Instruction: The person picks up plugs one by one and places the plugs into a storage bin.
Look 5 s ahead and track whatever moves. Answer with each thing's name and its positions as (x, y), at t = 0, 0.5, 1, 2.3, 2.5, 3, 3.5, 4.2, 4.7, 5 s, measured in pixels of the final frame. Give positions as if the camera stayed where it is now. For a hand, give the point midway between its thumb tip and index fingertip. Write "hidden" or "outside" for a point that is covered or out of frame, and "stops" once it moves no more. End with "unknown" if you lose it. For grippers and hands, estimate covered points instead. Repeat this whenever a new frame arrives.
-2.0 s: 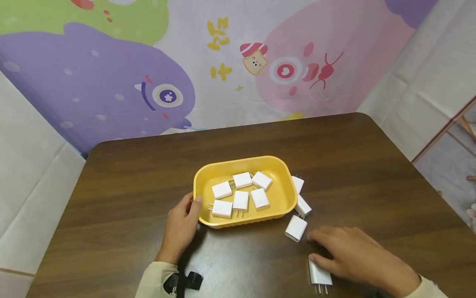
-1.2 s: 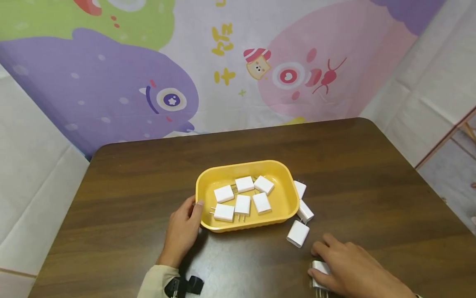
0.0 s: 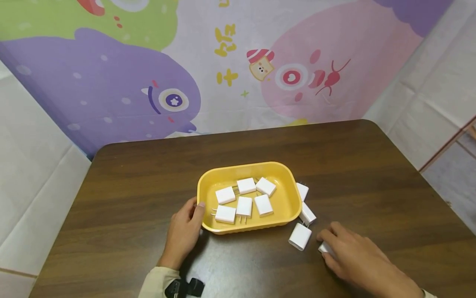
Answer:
white plug: (326, 248) (326, 236) (325, 222) (333, 211) (332, 204) (317, 185) (291, 186) (280, 198) stops
right hand: (314, 245) (313, 231) (313, 218) (323, 207) (322, 200) (310, 184) (285, 185) (276, 195) (278, 194) (289, 189)

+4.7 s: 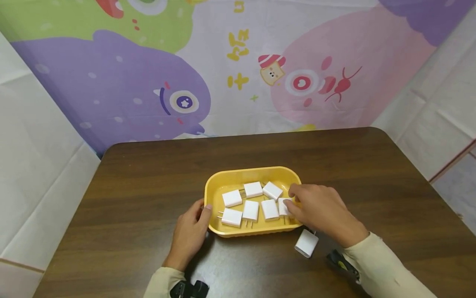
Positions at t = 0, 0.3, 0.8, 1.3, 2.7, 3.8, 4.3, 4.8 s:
white plug: (314, 222) (314, 222) (314, 222) (315, 219) (325, 227) (329, 224) (330, 223) (329, 213)
right hand: (286, 199) (297, 194) (309, 208) (304, 215) (311, 220) (317, 218) (320, 216) (324, 207)

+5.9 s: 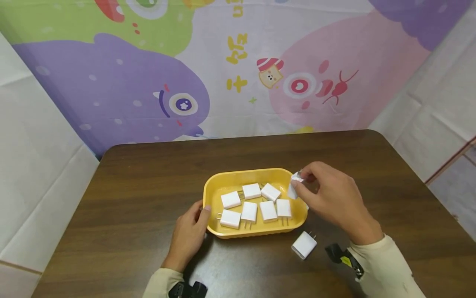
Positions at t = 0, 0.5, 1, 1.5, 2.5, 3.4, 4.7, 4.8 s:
white plug: (296, 185) (267, 182) (246, 181) (228, 188) stops
right hand: (294, 181) (262, 180) (243, 179) (226, 187) (242, 182) (281, 181) (302, 233) (300, 236)

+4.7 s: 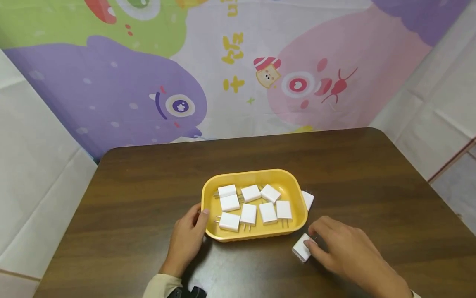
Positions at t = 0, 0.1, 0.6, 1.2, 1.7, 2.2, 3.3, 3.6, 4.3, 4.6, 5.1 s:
white plug: (303, 248) (303, 248) (304, 247) (309, 248) (315, 244) (314, 240) (303, 217) (289, 207) (259, 192) (251, 193) (236, 204)
right hand: (302, 235) (300, 239) (296, 245) (300, 243) (305, 236) (305, 233) (297, 214) (284, 204) (254, 191) (246, 190) (230, 202)

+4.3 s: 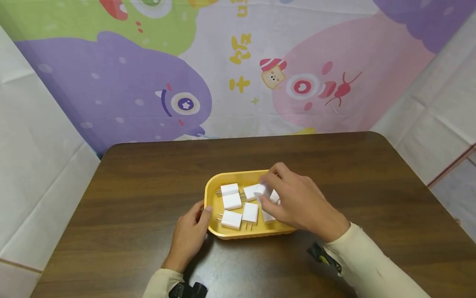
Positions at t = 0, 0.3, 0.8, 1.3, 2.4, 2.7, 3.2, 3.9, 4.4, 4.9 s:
white plug: (262, 190) (254, 192) (238, 202) (230, 207) stops
right hand: (257, 189) (249, 189) (233, 200) (226, 202) (250, 190) (265, 185) (288, 184) (300, 193) (297, 198) (300, 198)

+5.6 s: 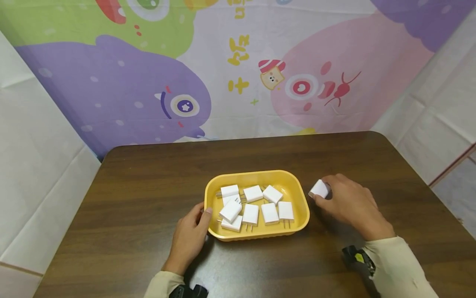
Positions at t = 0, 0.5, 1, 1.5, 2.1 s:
white plug: (319, 190) (316, 184) (305, 188) (292, 193) (274, 211)
right hand: (312, 188) (310, 182) (298, 187) (287, 191) (269, 209)

